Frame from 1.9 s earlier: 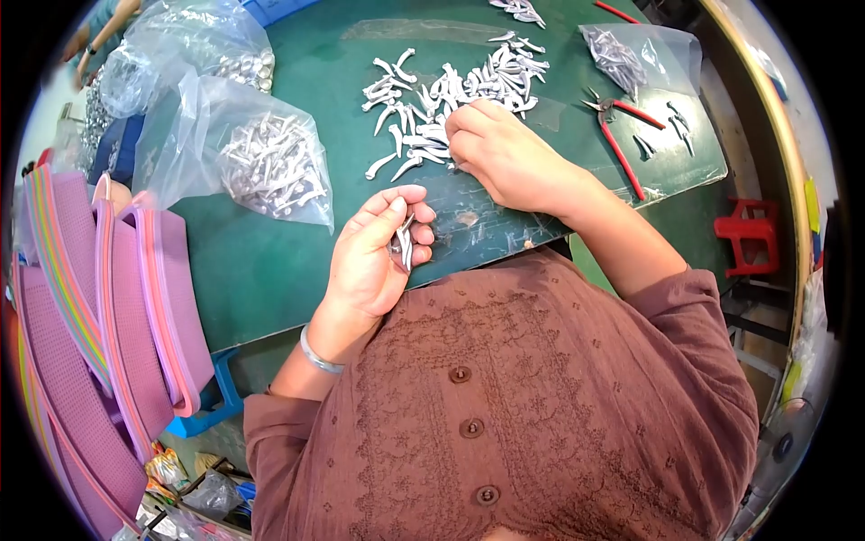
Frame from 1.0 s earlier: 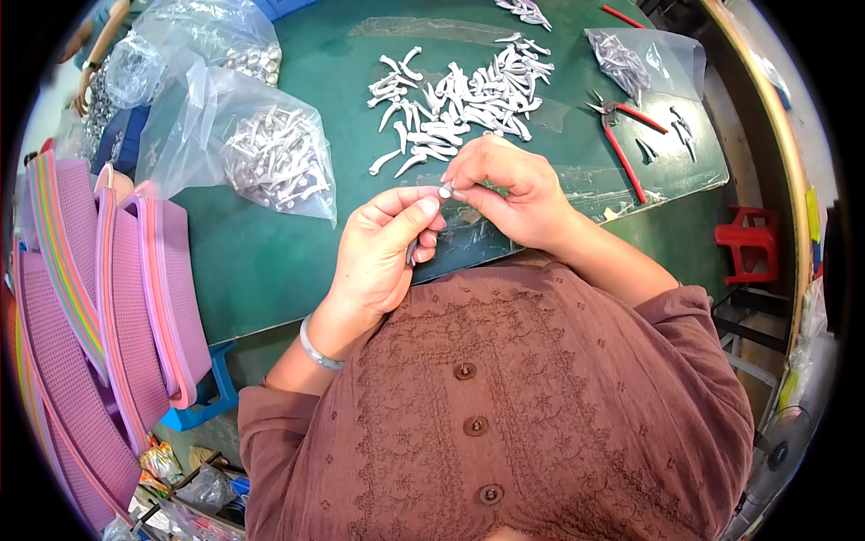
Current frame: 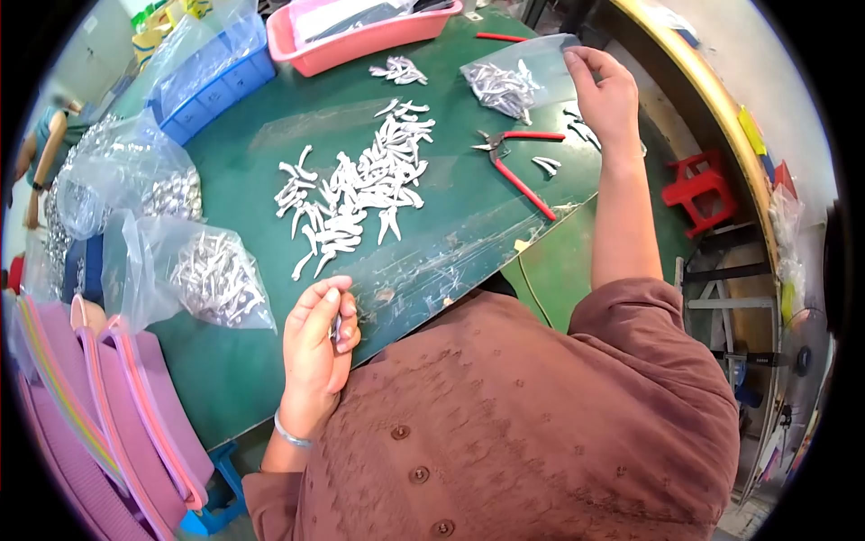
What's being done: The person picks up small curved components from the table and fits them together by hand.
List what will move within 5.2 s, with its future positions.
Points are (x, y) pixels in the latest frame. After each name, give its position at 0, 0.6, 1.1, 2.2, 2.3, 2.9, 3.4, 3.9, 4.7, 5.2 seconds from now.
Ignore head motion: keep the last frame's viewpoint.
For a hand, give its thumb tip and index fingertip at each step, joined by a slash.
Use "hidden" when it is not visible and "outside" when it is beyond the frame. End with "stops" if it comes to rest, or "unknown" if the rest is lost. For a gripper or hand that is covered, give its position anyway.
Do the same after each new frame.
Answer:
small curved silver component: (568, 50) (520, 76) stops
small curved silver component: (395, 225) (388, 229) (352, 283) (346, 296) stops
right hand: (572, 59)/(571, 54) (402, 219)/(393, 208) (371, 279)/(356, 269) (360, 297)/(331, 263) (365, 297)/(353, 267) (370, 286)/(362, 278) (369, 293)/(359, 285) (372, 288)/(362, 281) stops

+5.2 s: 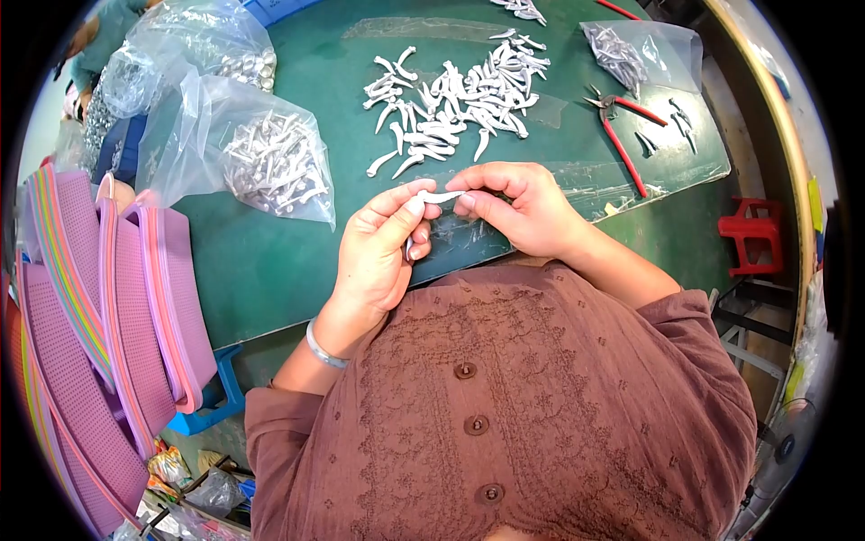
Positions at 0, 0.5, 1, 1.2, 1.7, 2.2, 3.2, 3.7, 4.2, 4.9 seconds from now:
bunch of small curved silver components: (408, 249) (406, 249) (397, 231) (397, 237) (405, 237) (404, 241) (407, 247) (408, 243) (400, 233) (399, 242)
small curved silver component: (441, 196) (438, 196) (401, 216) hidden hidden hidden hidden hidden hidden hidden
small curved silver component: hidden hidden hidden (448, 143) (432, 169) (433, 180) (440, 193) (437, 193) (403, 230) hidden
small curved silver component: hidden hidden hidden hidden hidden hidden hidden hidden (424, 146) (427, 180)
left hand: (417, 199)/(429, 184) (415, 199)/(427, 185) (382, 195)/(406, 189) (391, 197)/(409, 190) (405, 192)/(420, 176) (407, 193)/(420, 189) (413, 199)/(425, 182) (410, 195)/(423, 181) (390, 190)/(407, 190) (406, 193)/(416, 182)
right hand: (470, 199)/(453, 192) (467, 199)/(452, 191) (464, 150)/(462, 137) (457, 143)/(461, 135) (458, 175)/(455, 166) (458, 185)/(458, 176) (463, 192)/(463, 179) (464, 193)/(463, 183) (445, 149)/(444, 142) (448, 183)/(451, 175)

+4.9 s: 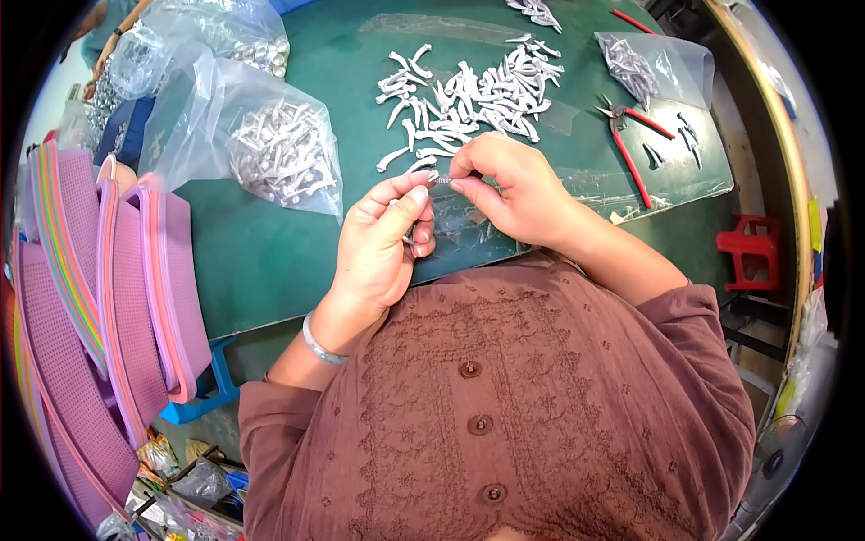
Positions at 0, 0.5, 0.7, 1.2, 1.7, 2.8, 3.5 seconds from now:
small curved silver component: (441, 179) (446, 186) (446, 188) (448, 187) (450, 188) (449, 194) (448, 195)
right hand: (461, 183)/(465, 175) (467, 191)/(477, 185) (468, 193)/(478, 187) (473, 190)/(470, 191) (478, 192)/(473, 193) (482, 194)/(473, 185) (483, 197)/(473, 187)

